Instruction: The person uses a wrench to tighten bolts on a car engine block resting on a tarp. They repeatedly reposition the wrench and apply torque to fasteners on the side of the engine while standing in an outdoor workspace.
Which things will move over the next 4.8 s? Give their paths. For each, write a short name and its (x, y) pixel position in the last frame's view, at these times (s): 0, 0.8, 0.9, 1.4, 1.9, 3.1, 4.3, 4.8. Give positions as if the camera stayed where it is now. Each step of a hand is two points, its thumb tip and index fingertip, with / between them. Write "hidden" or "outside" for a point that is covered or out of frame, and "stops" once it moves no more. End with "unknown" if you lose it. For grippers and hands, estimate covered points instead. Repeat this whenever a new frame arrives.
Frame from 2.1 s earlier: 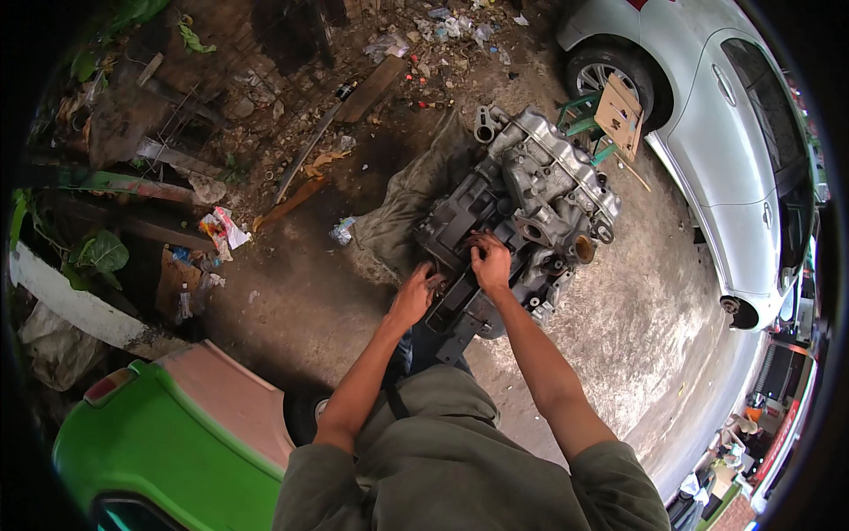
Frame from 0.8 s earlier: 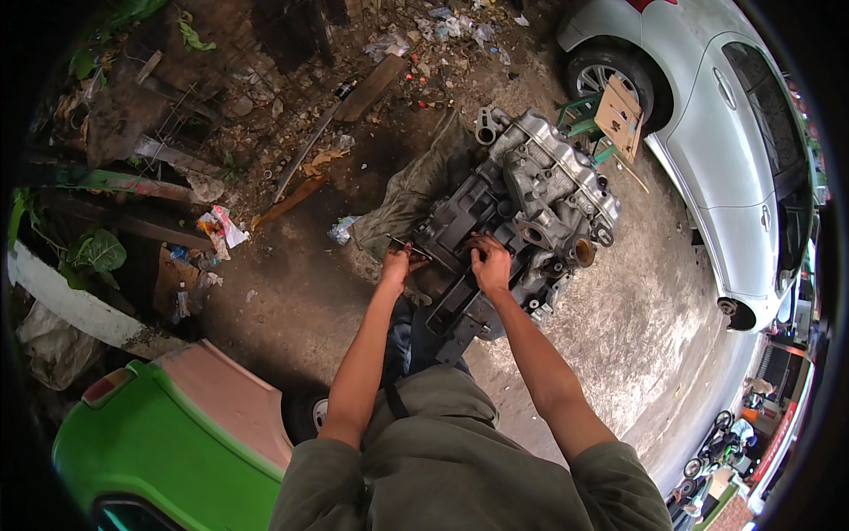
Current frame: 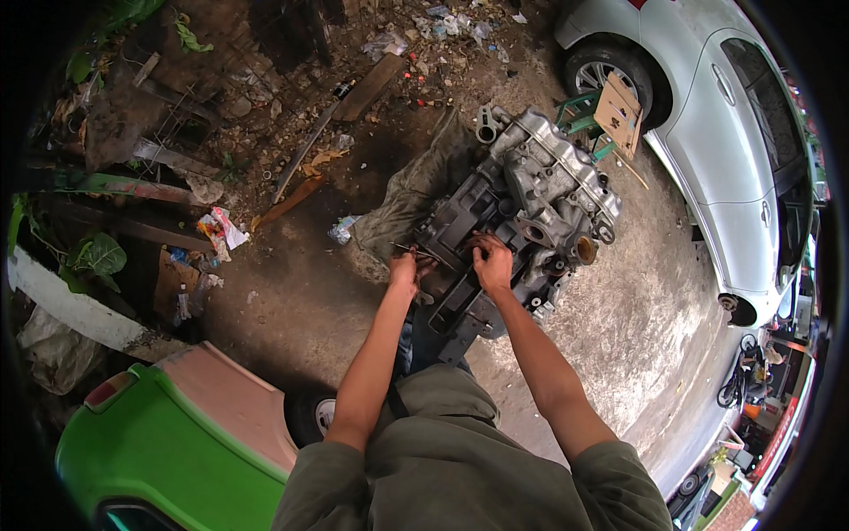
thin metal wrench: (415, 251) (417, 253) (420, 254) (419, 266) (440, 286) (391, 252) (410, 254) (410, 250)
left hand: (409, 251)/(418, 248) (408, 247)/(417, 245) (407, 245)/(419, 242) (422, 270)/(426, 267) (435, 290)/(442, 279) (393, 243)/(403, 248) (405, 240)/(419, 250) (406, 246)/(415, 248)

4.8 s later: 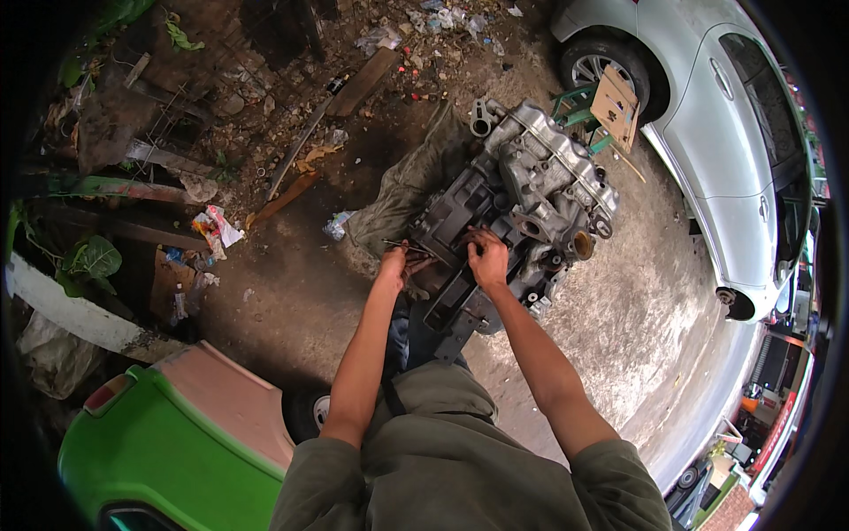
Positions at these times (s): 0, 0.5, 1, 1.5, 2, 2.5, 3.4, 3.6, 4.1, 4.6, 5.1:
thin metal wrench: (405, 246) (406, 243) (420, 274) (426, 281) (404, 253) (409, 248) (406, 242) (407, 243) (414, 252) (434, 270) (398, 254)
left hand: (401, 242)/(409, 244) (410, 241)/(416, 243) (421, 277)/(424, 270) (422, 288)/(429, 279) (399, 246)/(408, 250) (404, 239)/(412, 244) (406, 240)/(413, 242) (408, 242)/(414, 244) (412, 261)/(418, 251) (428, 281)/(439, 271) (396, 247)/(405, 255)

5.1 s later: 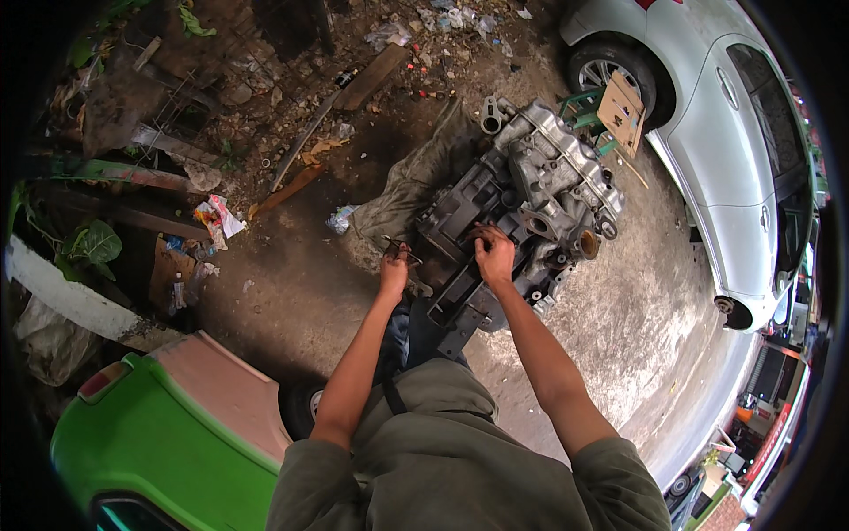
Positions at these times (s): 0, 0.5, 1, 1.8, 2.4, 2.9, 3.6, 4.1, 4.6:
thin metal wrench: (402, 248) (410, 240) (414, 242) (434, 276) (417, 269) (411, 243) stops
left hand: (400, 242)/(409, 250) (411, 232)/(411, 234) (411, 235)/(416, 235) (431, 282)/(435, 269) (425, 265)/(424, 269) (409, 233)/(409, 234) (415, 230)/(414, 235) (410, 233)/(416, 236) (410, 238)/(416, 235)

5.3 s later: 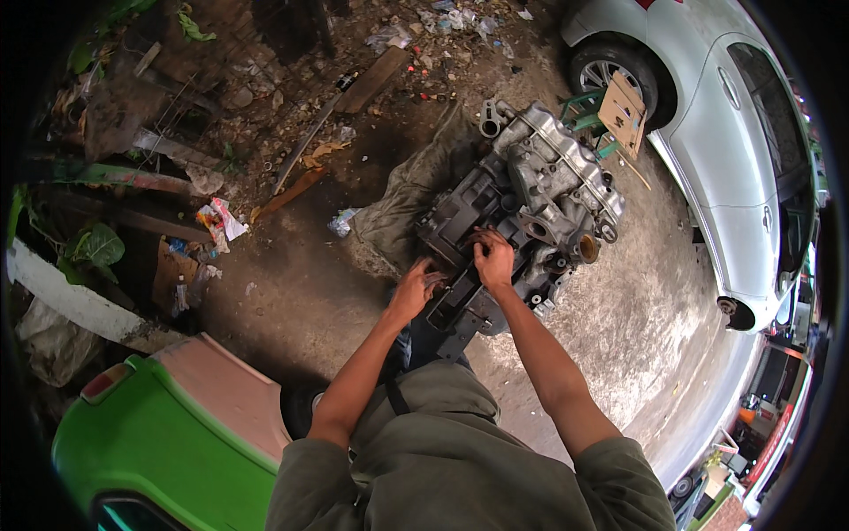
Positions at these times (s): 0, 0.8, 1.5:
thin metal wrench: (438, 280) (408, 247) (412, 245)
left hand: (432, 282)/(440, 273) (401, 239)/(410, 244) (407, 239)/(414, 239)

